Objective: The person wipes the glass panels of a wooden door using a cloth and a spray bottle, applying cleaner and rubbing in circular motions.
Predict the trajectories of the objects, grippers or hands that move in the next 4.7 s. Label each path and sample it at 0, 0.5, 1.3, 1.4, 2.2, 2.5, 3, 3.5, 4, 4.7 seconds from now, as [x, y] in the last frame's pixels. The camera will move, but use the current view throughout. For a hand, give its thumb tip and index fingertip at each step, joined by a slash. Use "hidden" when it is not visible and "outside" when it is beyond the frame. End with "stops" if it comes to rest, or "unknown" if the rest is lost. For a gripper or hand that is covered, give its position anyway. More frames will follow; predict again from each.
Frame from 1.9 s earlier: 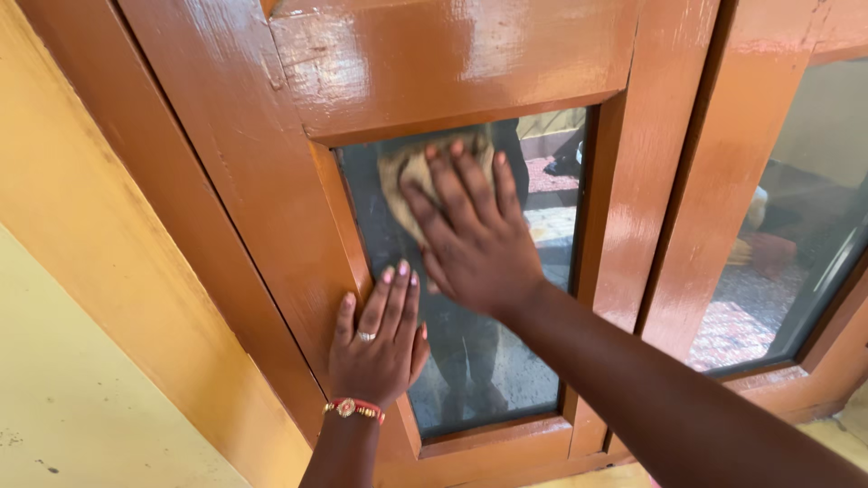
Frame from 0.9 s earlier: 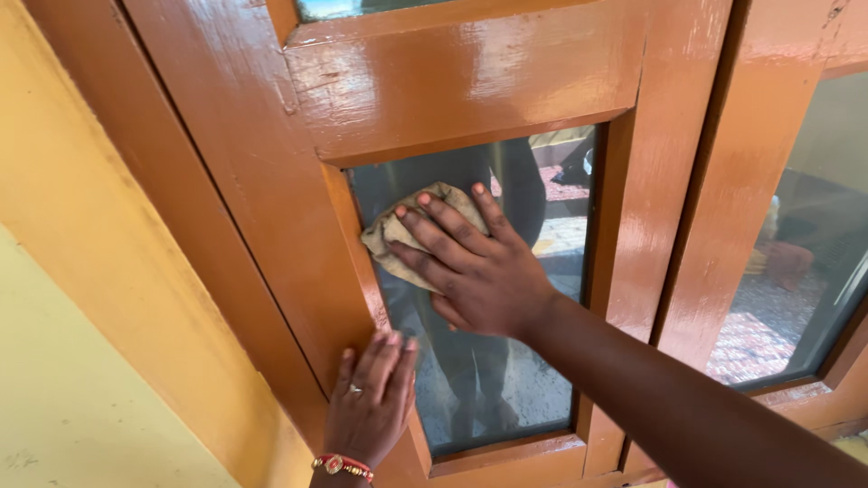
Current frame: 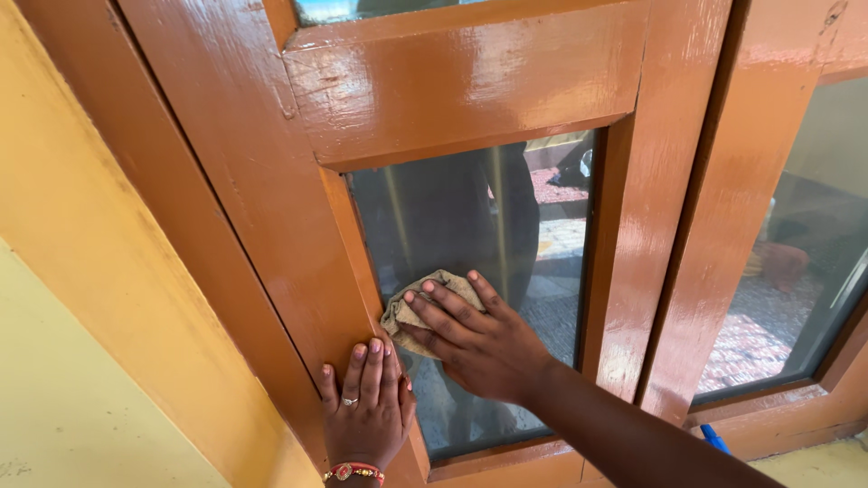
beige cleaning cloth: [431, 314] [463, 353] [471, 264] [472, 307] [553, 307] [548, 302] [543, 281] [544, 298] [537, 278] [539, 311]
left hand: [405, 381]/[388, 343] [407, 384]/[387, 344] [406, 384]/[387, 347] [404, 384]/[385, 349] [403, 388]/[387, 349] [403, 384]/[383, 348] [406, 383]/[384, 346] [409, 382]/[386, 343] [435, 329]/[425, 284] [438, 329]/[426, 285]
right hand: [434, 354]/[404, 323] [460, 382]/[419, 367] [474, 316]/[450, 268] [478, 354]/[442, 317] [522, 337]/[543, 284] [523, 342]/[531, 287] [519, 318]/[528, 263] [519, 332]/[526, 277] [512, 313]/[521, 258] [525, 347]/[520, 300]

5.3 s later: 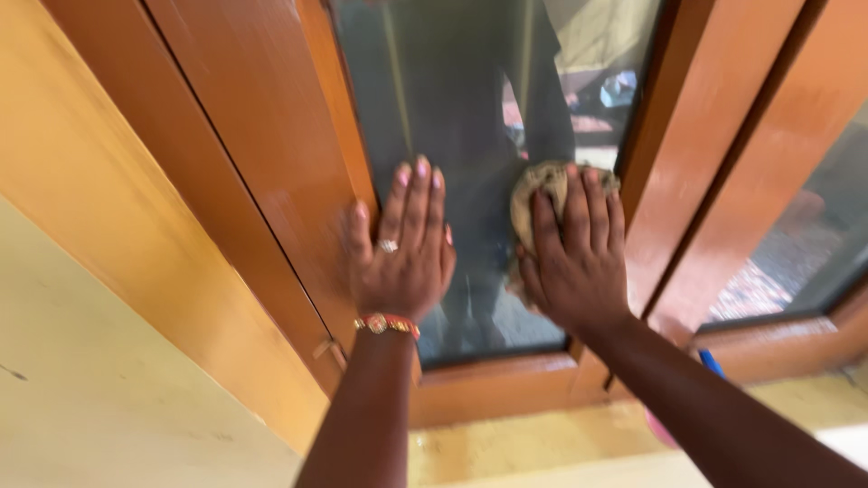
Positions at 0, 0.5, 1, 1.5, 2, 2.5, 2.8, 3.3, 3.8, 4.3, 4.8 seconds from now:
beige cleaning cloth: [559, 214] [564, 171] [564, 175] [567, 143] [556, 197] [516, 155] [504, 267] [498, 270] [480, 325] [483, 352] [516, 328]
left hand: [443, 225]/[435, 171] [437, 223]/[431, 173] [437, 224]/[432, 172] [439, 223]/[432, 170] [443, 227]/[434, 173] [442, 224]/[431, 170] [441, 234]/[432, 172] [450, 235]/[432, 172] stops
right hand: [523, 246]/[541, 189] [522, 208]/[550, 140] [519, 209]/[552, 147] [519, 184]/[557, 115] [514, 233]/[540, 177] [496, 210]/[496, 145] [492, 295]/[463, 259] [488, 295]/[462, 274] [455, 349]/[433, 330] [467, 380]/[435, 359] [512, 350]/[467, 342]

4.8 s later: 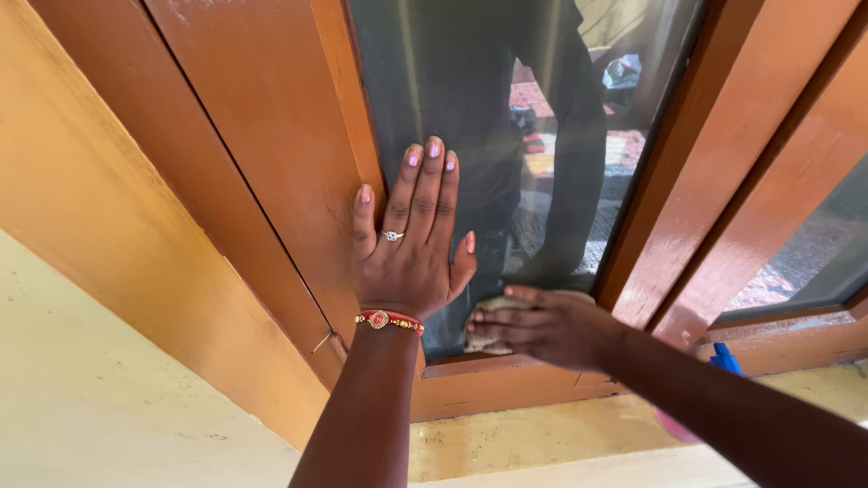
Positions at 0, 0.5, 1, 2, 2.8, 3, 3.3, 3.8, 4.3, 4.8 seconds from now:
beige cleaning cloth: [526, 320] [537, 227] [564, 291] [556, 255] [523, 322] [524, 286] [522, 279] [550, 210] [485, 332] [553, 226]
left hand: [462, 225]/[446, 154] [466, 225]/[448, 157] [467, 251]/[443, 192] [465, 250]/[440, 195] [466, 254]/[443, 197] [467, 256]/[444, 198] [465, 254]/[442, 196] [463, 256]/[442, 195] [455, 264]/[442, 200] [455, 262]/[444, 201]
right hand: [521, 343]/[474, 334] [520, 271]/[508, 215] [532, 314]/[552, 267] [531, 288]/[544, 241] [506, 356]/[488, 338] [520, 327]/[506, 308] [510, 324]/[502, 305] [515, 245]/[513, 204] [463, 375]/[441, 353] [557, 283]/[527, 251]

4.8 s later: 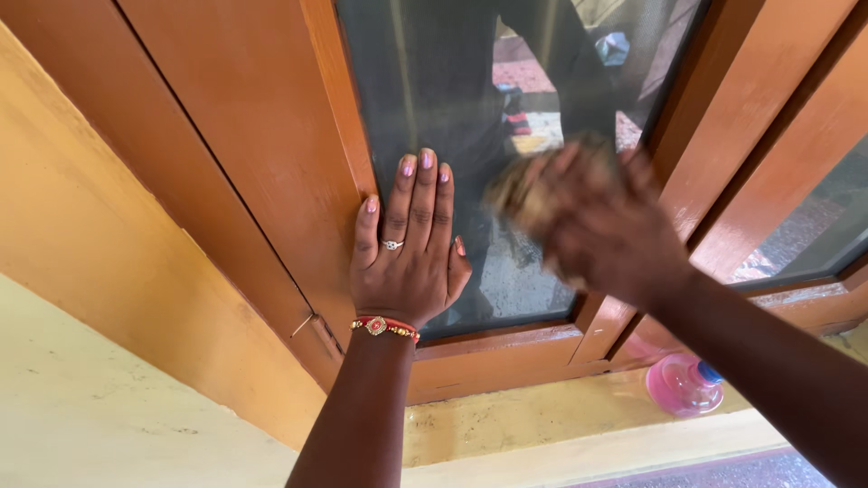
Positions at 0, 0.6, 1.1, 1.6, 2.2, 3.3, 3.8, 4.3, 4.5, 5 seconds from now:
beige cleaning cloth: [553, 197] [596, 75] [639, 49] outside outside [419, 49] [499, 67] [643, 4] outside outside
left hand: [449, 235]/[437, 167] [450, 233]/[436, 167] [451, 237]/[435, 171] [450, 238]/[436, 172] [450, 242]/[436, 178] [453, 242]/[431, 219] [450, 242]/[431, 183] [454, 243]/[428, 179] [482, 198]/[464, 112] unknown
right hand: [557, 257]/[525, 223] [552, 118]/[546, 41] [599, 107]/[614, 12] [610, 16]/outside [577, 39]/outside [412, 129]/[395, 70] [478, 168]/[461, 79] [571, 99]/outside outside outside

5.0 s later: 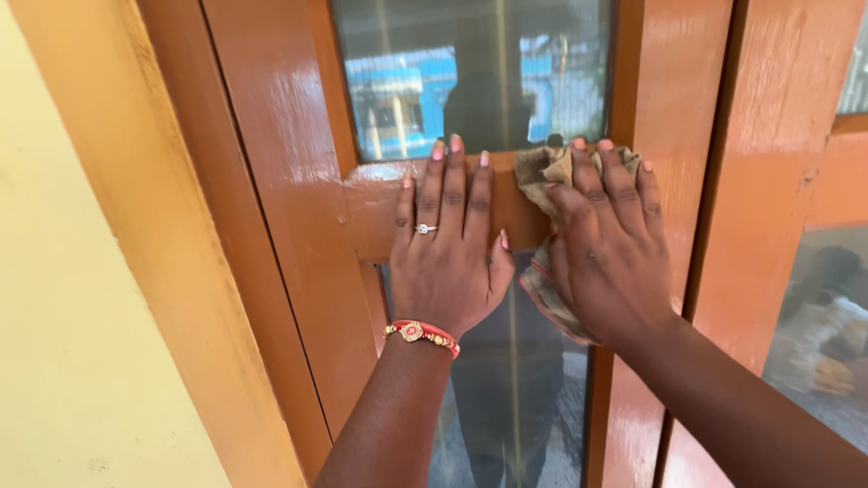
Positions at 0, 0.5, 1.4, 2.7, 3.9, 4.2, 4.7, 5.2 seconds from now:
beige cleaning cloth: [572, 214] [575, 32] outside outside outside outside outside outside
left hand: [499, 232]/[481, 152] [470, 58]/outside [465, 62]/outside outside outside outside outside outside
right hand: [561, 222]/[555, 181] [539, 44]/outside outside outside outside outside outside outside

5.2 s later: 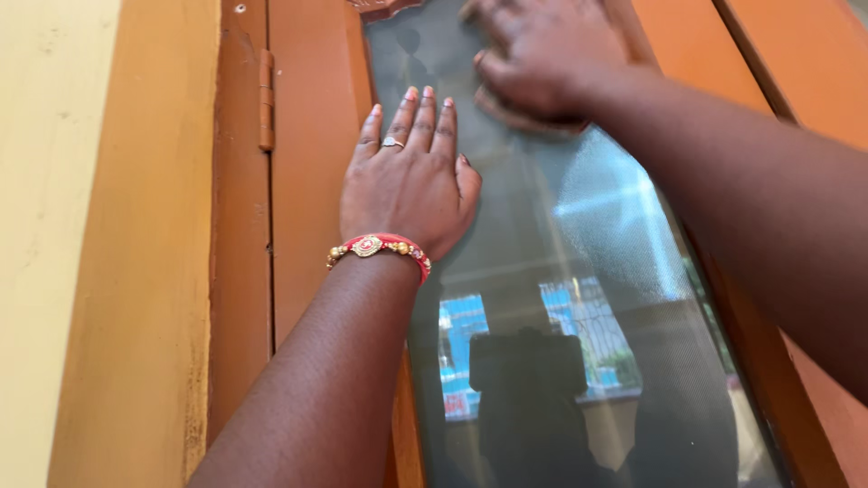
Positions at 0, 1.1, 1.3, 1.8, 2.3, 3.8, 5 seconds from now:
beige cleaning cloth: [532, 61] [422, 60] [452, 65] [448, 127] [520, 111] [605, 170] [538, 304]
left hand: [459, 162]/[441, 98] [444, 125]/[392, 47] [457, 127]/[404, 55] [460, 162]/[435, 87] [457, 167]/[424, 105] [486, 257]/[439, 181] [436, 231]/[400, 160]
right hand: [479, 53]/[495, 2] [398, 113]/[386, 47] [439, 130]/[422, 56] [421, 245]/[412, 150] [474, 172]/[489, 94] [550, 211]/[586, 123] [514, 375]/[493, 269]

